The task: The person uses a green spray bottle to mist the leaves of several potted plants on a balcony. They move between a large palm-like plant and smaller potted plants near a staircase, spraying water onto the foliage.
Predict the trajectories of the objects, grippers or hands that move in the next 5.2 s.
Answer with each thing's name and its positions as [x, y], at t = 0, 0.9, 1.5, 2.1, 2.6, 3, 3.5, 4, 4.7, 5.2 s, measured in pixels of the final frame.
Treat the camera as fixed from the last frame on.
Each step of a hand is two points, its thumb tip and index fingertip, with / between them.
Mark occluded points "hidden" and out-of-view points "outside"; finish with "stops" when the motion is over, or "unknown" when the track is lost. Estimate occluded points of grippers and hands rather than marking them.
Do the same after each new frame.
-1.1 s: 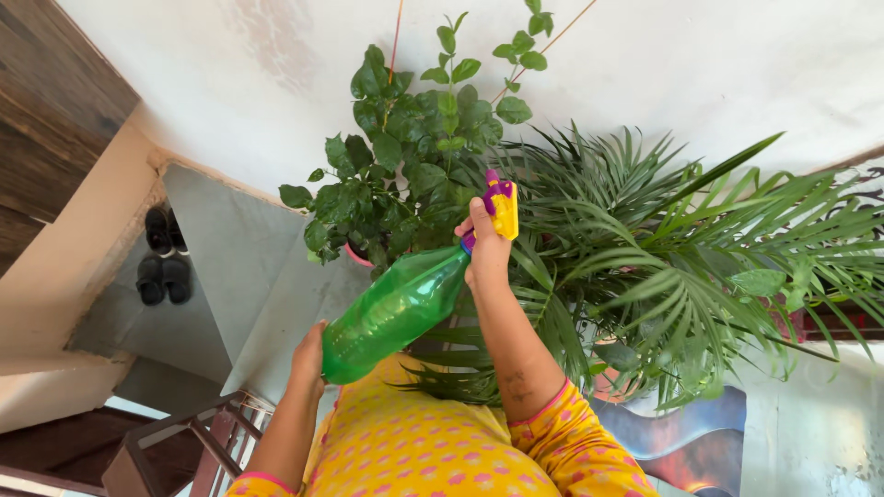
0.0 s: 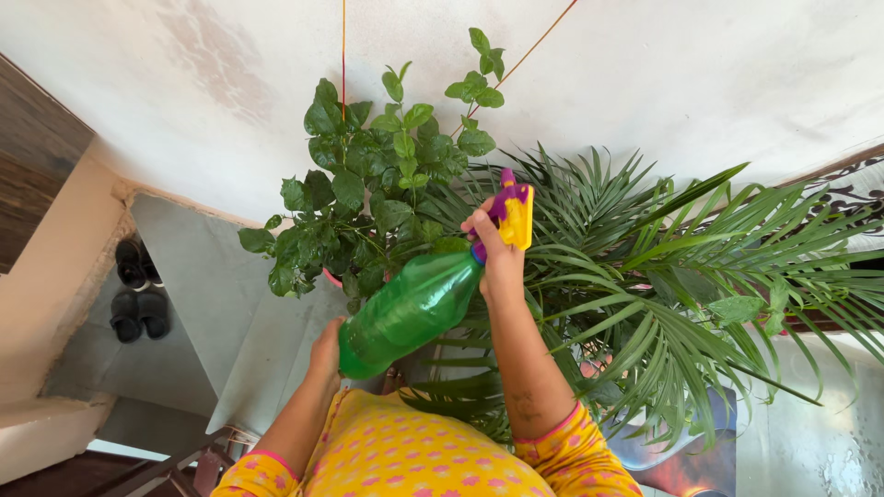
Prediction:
green spray bottle with purple and yellow nozzle: [420, 300] [425, 298] [386, 297] [351, 323] [337, 327] [315, 334] [308, 334] [324, 345] [336, 352] [338, 359]
left hand: [339, 317]/[353, 323] [366, 312]/[381, 312] [350, 305]/[365, 308] [319, 332]/[335, 337] [305, 339]/[325, 349] [287, 347]/[304, 356] [280, 345]/[298, 354] [285, 350]/[299, 360] [291, 348]/[304, 359] [297, 348]/[308, 358]
right hand: [479, 217]/[486, 210] [447, 239]/[456, 236] [401, 232]/[408, 235] [355, 258]/[360, 267] [335, 256]/[342, 266] [304, 265]/[314, 274] [297, 263]/[306, 271] [345, 277]/[346, 288] [363, 296]/[371, 300] [367, 309]/[386, 302]

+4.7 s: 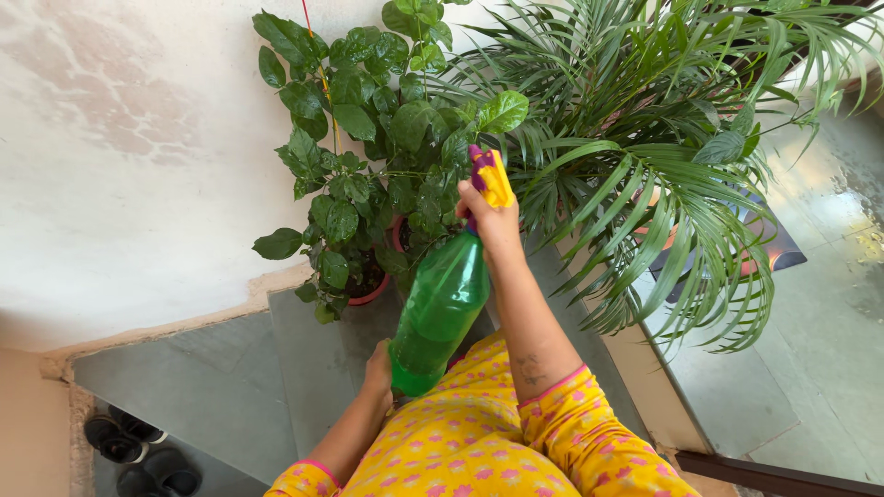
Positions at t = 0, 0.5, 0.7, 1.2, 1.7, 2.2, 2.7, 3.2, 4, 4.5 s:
green spray bottle with purple and yellow nozzle: [447, 293] [455, 297] [441, 299] [426, 303] [428, 303] [432, 292] [409, 294] [388, 294] [461, 250] [482, 248]
left hand: [387, 338]/[404, 344] [392, 334]/[407, 343] [386, 339]/[402, 342] [378, 347]/[395, 350] [377, 346]/[395, 349] [382, 339]/[399, 343] [370, 343]/[389, 348] [355, 350]/[383, 349] [403, 295]/[425, 298] [421, 290]/[435, 296]
right hand: [461, 187]/[468, 190] [477, 192]/[488, 177] [450, 195]/[456, 197] [424, 194]/[427, 207] [427, 192]/[433, 204] [430, 176]/[436, 191] [389, 184]/[398, 198] [345, 184]/[359, 194] [468, 123]/[474, 126] [502, 121]/[508, 122]

